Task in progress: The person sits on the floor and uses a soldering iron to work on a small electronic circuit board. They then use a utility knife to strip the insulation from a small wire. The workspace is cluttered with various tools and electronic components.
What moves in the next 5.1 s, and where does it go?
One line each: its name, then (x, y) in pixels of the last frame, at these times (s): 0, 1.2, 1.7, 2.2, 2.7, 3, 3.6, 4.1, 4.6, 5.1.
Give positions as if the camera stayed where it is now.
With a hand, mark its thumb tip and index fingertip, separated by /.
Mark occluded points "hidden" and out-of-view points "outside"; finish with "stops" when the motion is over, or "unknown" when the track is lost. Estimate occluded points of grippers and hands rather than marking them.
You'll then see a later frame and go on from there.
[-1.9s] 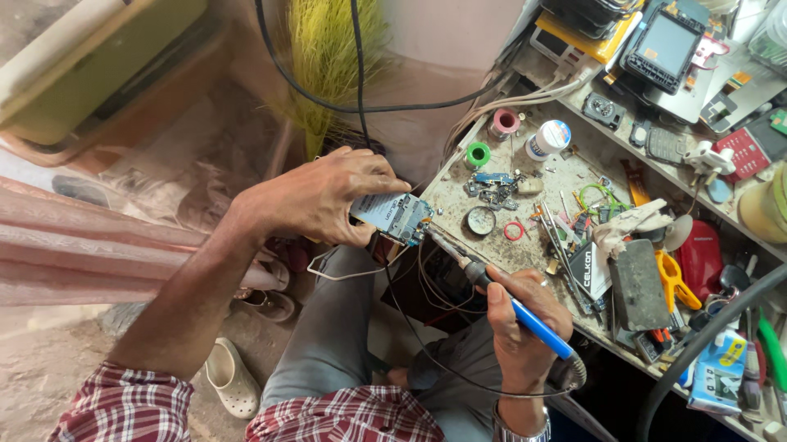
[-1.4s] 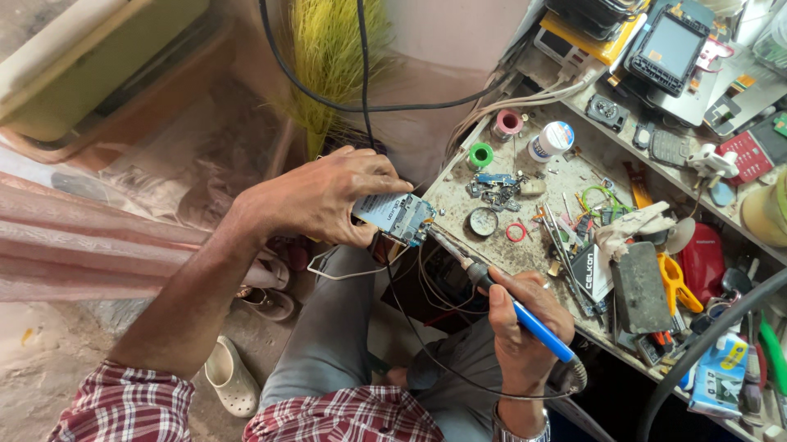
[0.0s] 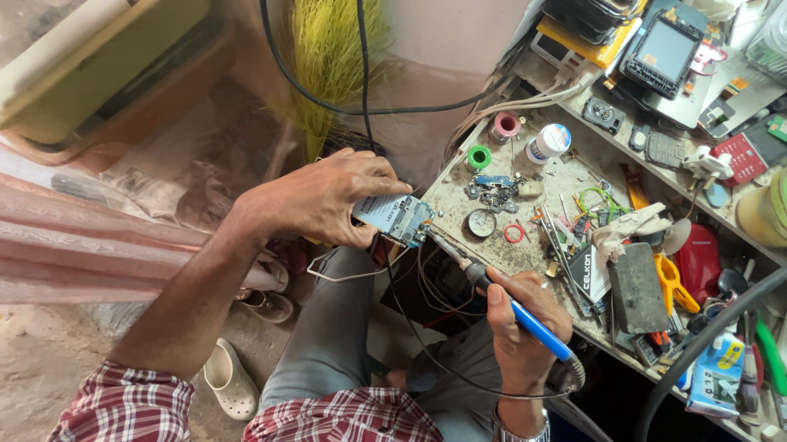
phone circuit board with white label: (392, 216) (392, 219) (344, 275) (346, 358) (476, 407) (576, 435) (588, 397) (584, 219) (568, 220) (568, 220)
blue-handled soldering iron: (508, 303) (516, 306) (579, 377) (568, 437) outside outside (697, 424) (736, 426) (680, 411) (613, 385)
thin white wire: (334, 279) (335, 286) (402, 274) (344, 328) (344, 328) (344, 328) (344, 328) (344, 328) (344, 328) (361, 306)
left hand: (372, 235)/(410, 190) (371, 240)/(407, 190) (326, 299)/(365, 245) (334, 393)/(361, 335) outside/(501, 361) outside/(594, 334) (537, 416)/(637, 368) (564, 251)/(600, 184) (567, 232)/(591, 172) (416, 237)/(415, 219)
right hand: (493, 285)/(495, 267) (508, 288)/(506, 271) (558, 375)/(585, 348) (543, 395)/(566, 386) outside outside/(607, 407) (624, 413)/(717, 390) (671, 400)/(757, 400) (630, 401)/(690, 386) (588, 377)/(623, 359)

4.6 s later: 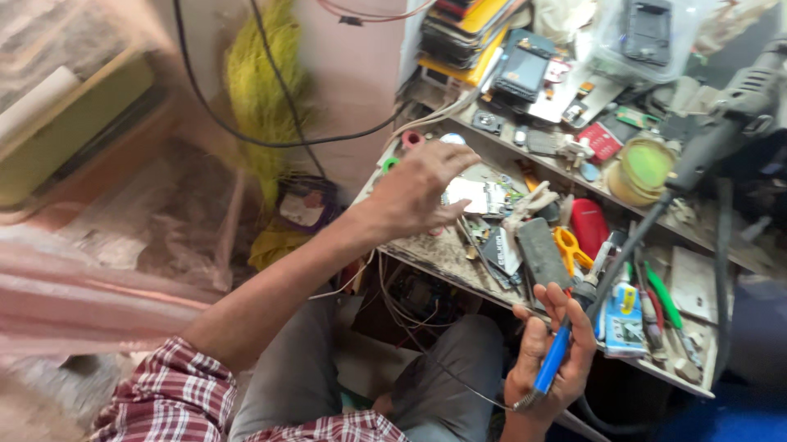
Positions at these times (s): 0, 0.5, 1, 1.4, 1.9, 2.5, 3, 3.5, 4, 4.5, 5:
blue-handled soldering iron: (571, 322) (520, 313) (567, 350) (576, 353) (528, 301) (491, 286) (486, 286) (437, 298) (432, 295) (430, 295) (438, 296)
metal tweezers: (480, 249) (480, 249) (477, 264) (470, 224) (322, 175) (331, 208) (334, 205) (347, 195) stops
thin white wire: (334, 291) (314, 292) (324, 250) (324, 250) (324, 250) (324, 250) (300, 287) (283, 286) stops
left hand: (469, 203)/(475, 154) (352, 226)/(349, 211) (466, 255)/(470, 250) (480, 222)/(489, 211) (337, 190)/(330, 173) (343, 218)/(339, 203) (345, 217)/(343, 201) (351, 207)/(351, 197) stops
right hand: (536, 324)/(574, 301) (503, 313)/(524, 291) (553, 356)/(592, 336) (562, 364)/(603, 340) (544, 314)/(532, 274) (496, 288)/(492, 259) (488, 289)/(486, 259) (426, 291)/(433, 271) (422, 288)/(429, 271) (418, 287)/(426, 270) (428, 288)/(437, 271)

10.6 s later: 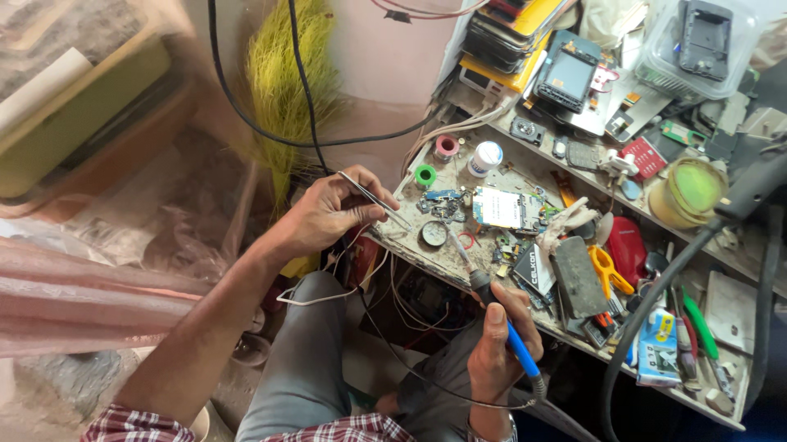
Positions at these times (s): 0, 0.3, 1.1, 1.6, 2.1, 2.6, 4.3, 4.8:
blue-handled soldering iron: (498, 312) (505, 310) (507, 292) (518, 299) (555, 347) (523, 316) hidden hidden
metal tweezers: (374, 199) (377, 198) (466, 232) (440, 205) (431, 215) (421, 226) stops
thin white wire: (315, 301) (317, 309) (348, 314) stops
left hand: (382, 212)/(382, 200) (387, 211)/(384, 202) (477, 250)/(479, 239) (451, 220)/(450, 209) (417, 220)/(414, 205) (396, 299)/(407, 275) outside outside
right hand: (493, 306)/(494, 284) (495, 314)/(507, 287) (490, 280)/(496, 274) (503, 288)/(513, 283) (530, 331)/(544, 329) (512, 321)/(542, 289) unknown

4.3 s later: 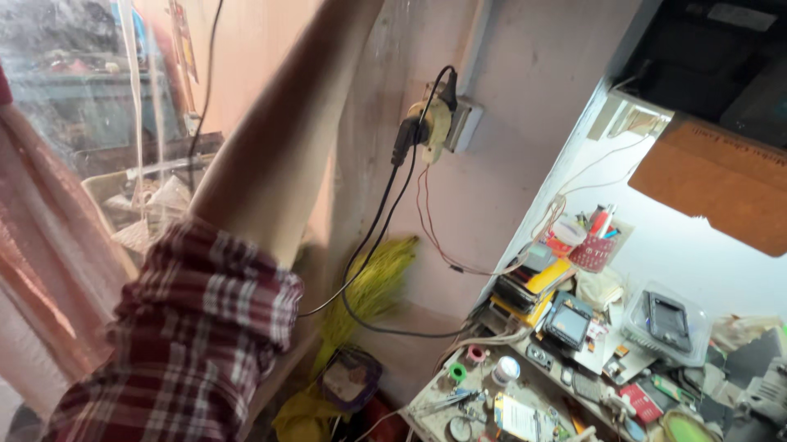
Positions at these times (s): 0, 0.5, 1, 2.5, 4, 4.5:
phone circuit board with white label: (523, 420) (523, 420) (523, 420) (523, 420) (485, 377) outside
small round metal disc: (459, 428) (459, 428) (459, 428) (459, 428) (523, 395) (530, 400)
left hand: (365, 127)/(360, 118) (408, 184)/(401, 174) (441, 273)/(437, 258) (515, 428)/(525, 378) (459, 397)/(483, 342) outside

